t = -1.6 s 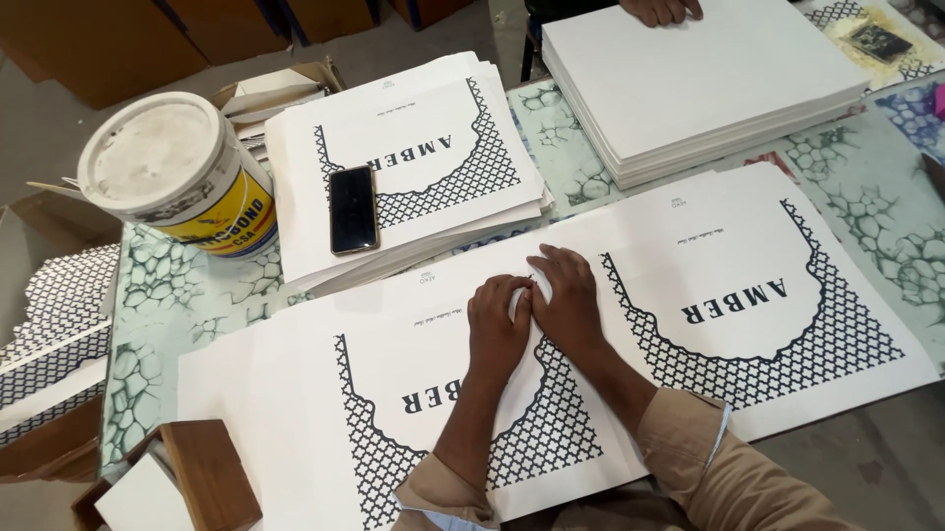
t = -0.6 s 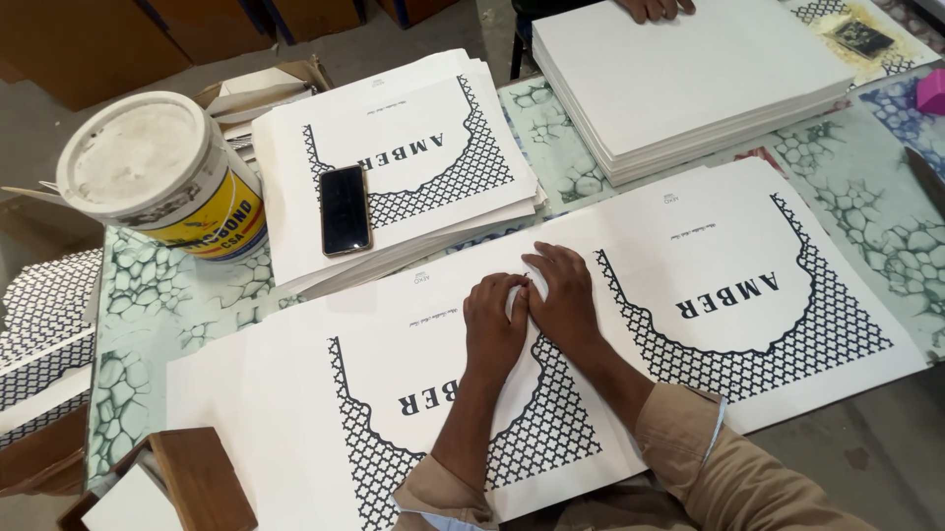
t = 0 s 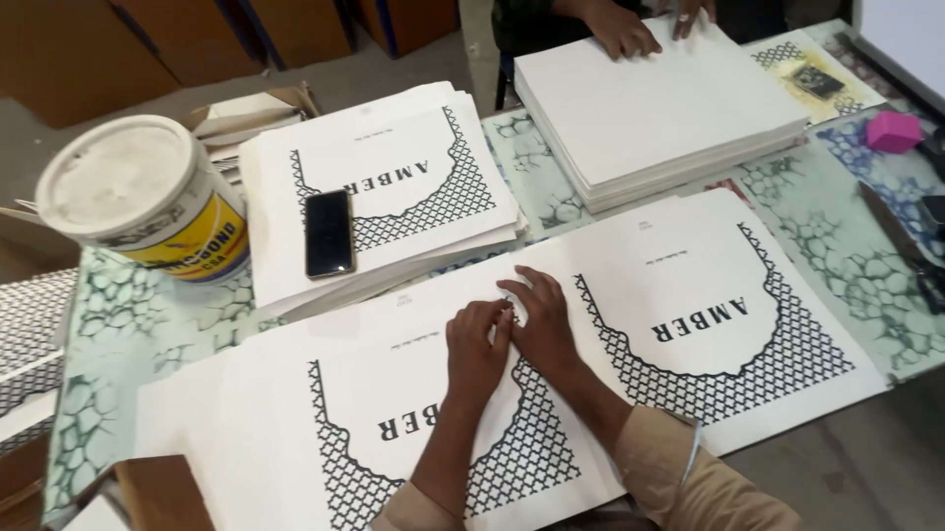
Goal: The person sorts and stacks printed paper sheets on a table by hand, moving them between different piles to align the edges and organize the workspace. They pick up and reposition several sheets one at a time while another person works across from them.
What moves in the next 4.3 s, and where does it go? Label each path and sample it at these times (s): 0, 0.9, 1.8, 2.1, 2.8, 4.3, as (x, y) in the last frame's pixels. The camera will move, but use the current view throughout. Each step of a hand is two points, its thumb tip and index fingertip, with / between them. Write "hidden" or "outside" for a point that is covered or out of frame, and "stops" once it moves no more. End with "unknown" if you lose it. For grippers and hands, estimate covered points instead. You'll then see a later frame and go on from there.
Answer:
white AMBER printed sheet: (659, 97) (659, 97) (608, 239) (763, 192) (711, 311) (680, 332)
left hand: (511, 318)/(507, 308) (506, 317)/(502, 310) (500, 320)/(499, 309) (500, 323)/(497, 305) (505, 314)/(498, 291) (516, 318)/(502, 288)
right hand: (506, 315)/(504, 284) (500, 314)/(497, 287) (653, 313)/(626, 279) (814, 313)/(813, 292) (758, 416)/(763, 394) (767, 441)/(750, 435)

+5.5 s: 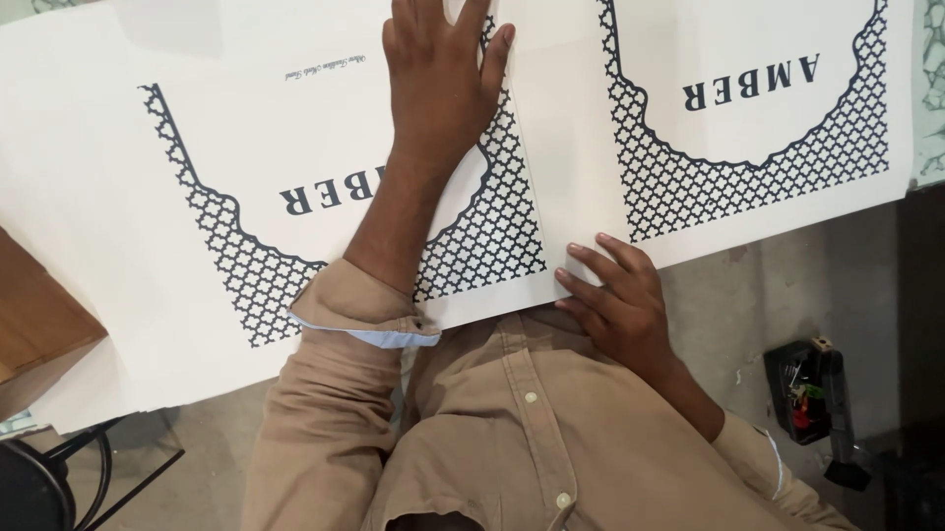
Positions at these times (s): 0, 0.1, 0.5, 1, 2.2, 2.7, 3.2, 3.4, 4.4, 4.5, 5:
white AMBER printed sheet: (716, 96) (718, 94) (717, 95) (715, 91) (712, 92) (723, 71) stops
left hand: (505, 31)/outside (505, 29)/outside (507, 30)/outside (505, 32)/outside (543, 241)/(479, 157) (546, 252)/(481, 173) (535, 234)/(486, 166) (535, 234)/(494, 167) (490, 159)/(479, 73) (455, 57)/outside outside
right hand: (558, 301)/(561, 272) (559, 300)/(561, 272) (558, 300)/(560, 272) (557, 301)/(557, 273) (560, 283)/(556, 260) (474, 46)/outside (502, 162)/(508, 72) (532, 306)/(535, 236) (559, 284)/(559, 251) (558, 291)/(559, 253) (561, 271)/(558, 239)

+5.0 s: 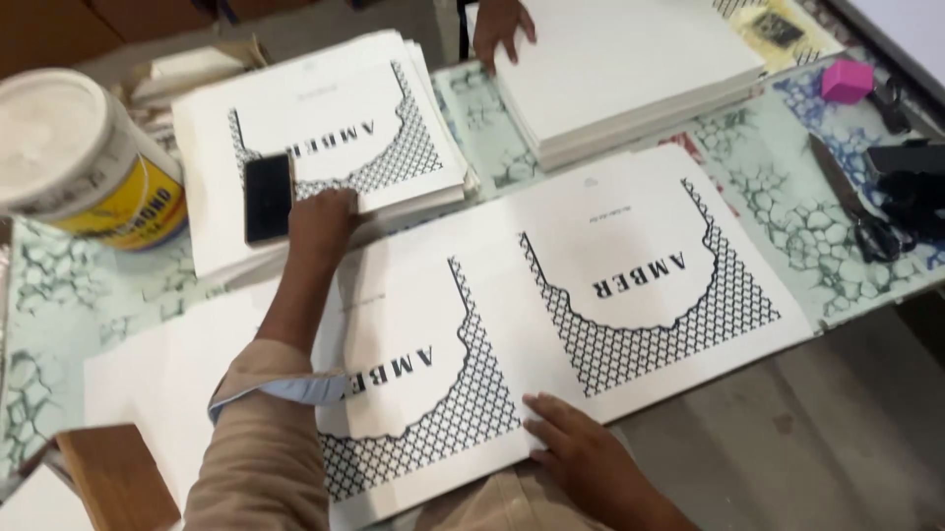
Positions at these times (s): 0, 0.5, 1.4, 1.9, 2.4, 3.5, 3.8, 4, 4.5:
white AMBER printed sheet: (317, 148) (191, 86) (334, 394) (327, 398) (332, 396) (315, 386) stops
left hand: (369, 215)/(346, 204) (181, 128)/(202, 134) (439, 522)/(432, 483) (429, 518)/(431, 482) (303, 435)/(267, 417) (437, 245)/(426, 219) (458, 255)/(432, 221) (460, 255)/(433, 222) (388, 224)/(349, 209)
right hand: (536, 453)/(529, 424) (532, 450)/(531, 428) (504, 388)/(520, 331) (460, 395)/(478, 335) (451, 392)/(469, 334) (516, 462)/(494, 415) (462, 391)/(461, 347) (464, 386)/(464, 341) (469, 377)/(468, 337)

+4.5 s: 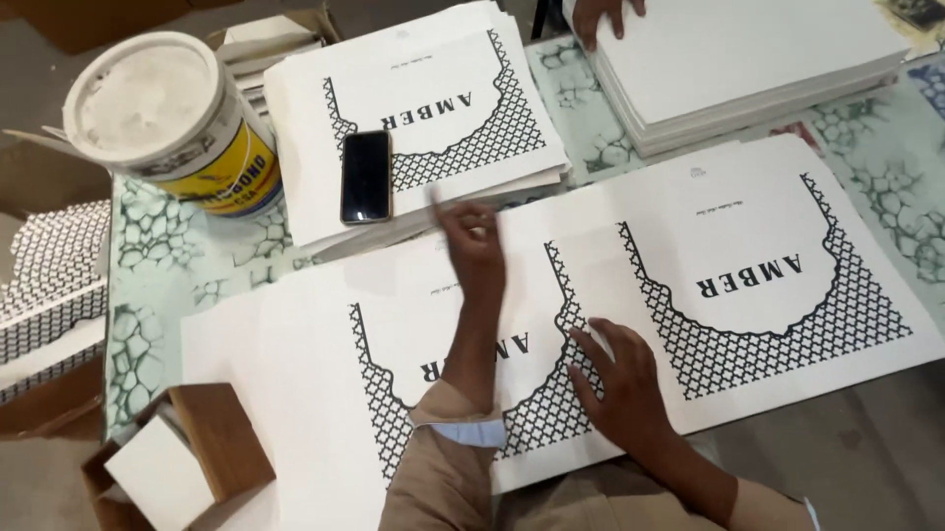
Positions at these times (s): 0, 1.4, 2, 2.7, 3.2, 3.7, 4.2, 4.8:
left hand: (494, 218)/(456, 203) (550, 252)/(538, 222) (550, 256)/(545, 232) (548, 253)/(543, 232) (547, 253)/(543, 231) stops

